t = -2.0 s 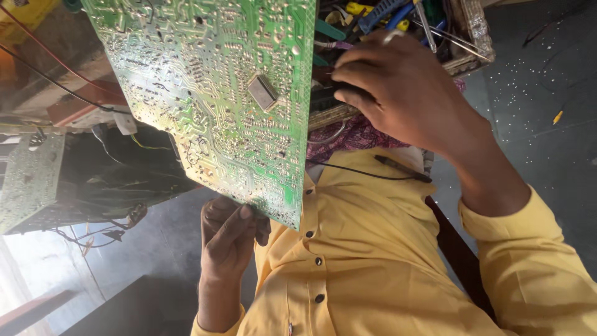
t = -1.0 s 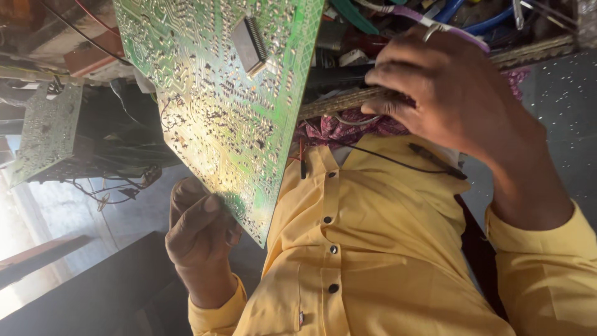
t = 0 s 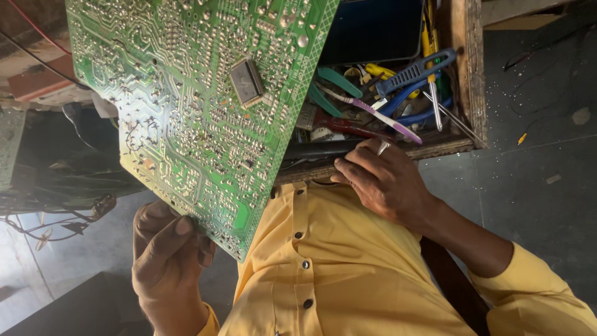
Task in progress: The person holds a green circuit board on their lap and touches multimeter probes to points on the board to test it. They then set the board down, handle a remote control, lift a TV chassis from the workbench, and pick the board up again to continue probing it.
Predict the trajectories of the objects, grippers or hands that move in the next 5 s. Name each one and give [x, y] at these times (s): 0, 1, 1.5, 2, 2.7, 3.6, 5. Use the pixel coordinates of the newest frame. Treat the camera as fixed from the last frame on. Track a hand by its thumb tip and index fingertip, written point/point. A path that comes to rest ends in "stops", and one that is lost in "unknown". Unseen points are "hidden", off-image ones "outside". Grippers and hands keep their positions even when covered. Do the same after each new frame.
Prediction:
large green circuit board: [196, 79] [135, 78] [106, 102] [20, 113] outside outside outside
remote control: hidden hidden hidden hidden [444, 88] hidden [225, 268]
left hand: [179, 225]/[193, 210] [178, 224]/[196, 225] [172, 228]/[190, 229] [164, 228]/[184, 228] [176, 217]/[197, 222] [164, 183]/[195, 183] [192, 290]/[204, 255]
right hand: [338, 180]/[339, 165] [345, 76]/[340, 20] [290, 99]/[288, 69] [321, 47]/[323, 28] [392, 157]/[469, 119] outside [248, 285]/[248, 246]

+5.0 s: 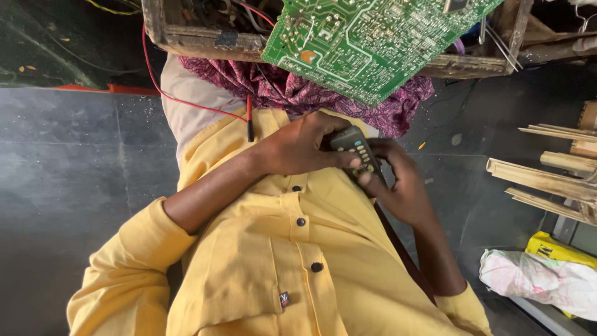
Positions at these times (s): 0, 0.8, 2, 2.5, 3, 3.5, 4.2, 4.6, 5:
left hand: [356, 166]/[350, 150] [357, 162]/[336, 148] [353, 157]/[332, 145] [351, 155]/[331, 144] stops
right hand: [360, 176]/[366, 152] [367, 141]/[355, 139] [367, 137]/[350, 137] [366, 135]/[351, 140] [366, 135]/[350, 137] stops

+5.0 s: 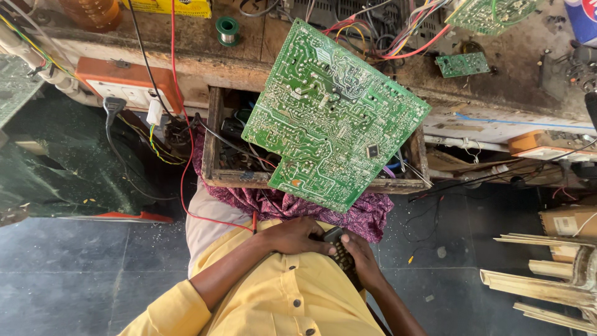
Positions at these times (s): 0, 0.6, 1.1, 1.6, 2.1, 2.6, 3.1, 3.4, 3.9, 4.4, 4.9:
left hand: [332, 253]/[315, 249] [332, 253]/[315, 250] [331, 251]/[314, 248] [332, 250]/[315, 247] [333, 248]/[313, 245] [332, 247]/[312, 243] [325, 249]/[314, 245] [324, 248]/[314, 245] [321, 249]/[311, 248] [320, 253]/[309, 247] [317, 253]/[306, 246]
right hand: [344, 237]/[333, 242] [344, 237]/[332, 243] [343, 235]/[331, 241] [344, 234]/[332, 240] [343, 232]/[331, 238] [344, 231]/[336, 239] [339, 238]/[325, 239] [336, 240]/[321, 234] [334, 239]/[318, 231] [333, 243]/[319, 235] [333, 244]/[322, 239]

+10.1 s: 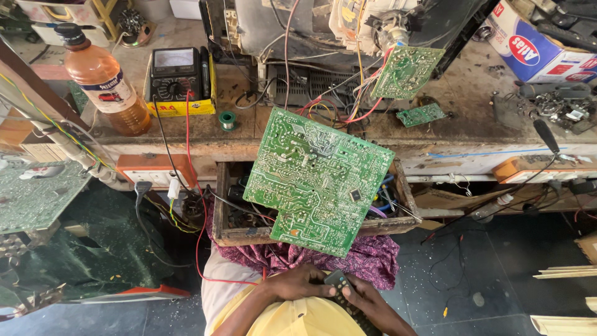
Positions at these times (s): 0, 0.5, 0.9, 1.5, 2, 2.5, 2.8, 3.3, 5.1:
remote control: [349, 301] [351, 302] [365, 316] [400, 209] hidden hidden hidden hidden hidden
left hand: [333, 293]/[326, 294] [332, 293]/[325, 288] [323, 300]/[321, 301] [322, 288]/[323, 298] [319, 285]/[321, 295] stops
right hand: [342, 289]/[332, 283] [345, 306]/[340, 283] [364, 325]/[360, 310] [404, 219]/[408, 198] [374, 194]/[373, 183] [370, 191]/[369, 182] [367, 186]/[368, 176] [367, 190]/[370, 180] [362, 197]/[364, 183]

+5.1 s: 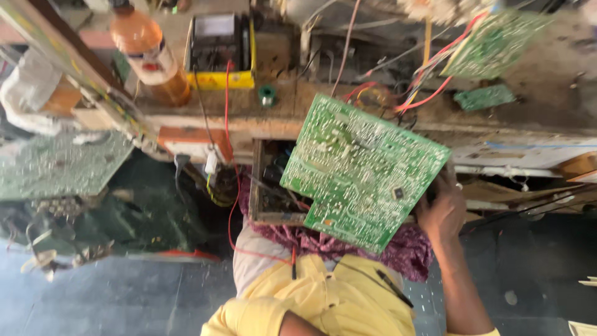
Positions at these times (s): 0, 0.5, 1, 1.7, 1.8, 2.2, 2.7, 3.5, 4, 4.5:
large green circuit board: [362, 172] [369, 163] [371, 148] [356, 163] [357, 165] [355, 166] [356, 168] [355, 169] [349, 159] [350, 165]
black power plug: [181, 161] [181, 161] [181, 161] [174, 155] [174, 155] [173, 168] [333, 263] [326, 245] stops
right hand: [419, 187]/[423, 172] [416, 179]/[423, 167] [407, 167]/[417, 156] [405, 176]/[413, 164] [408, 178]/[414, 166] [408, 179]/[413, 167] [409, 185]/[414, 171] [410, 180]/[416, 166] [423, 193]/[424, 182] [403, 219]/[407, 195]

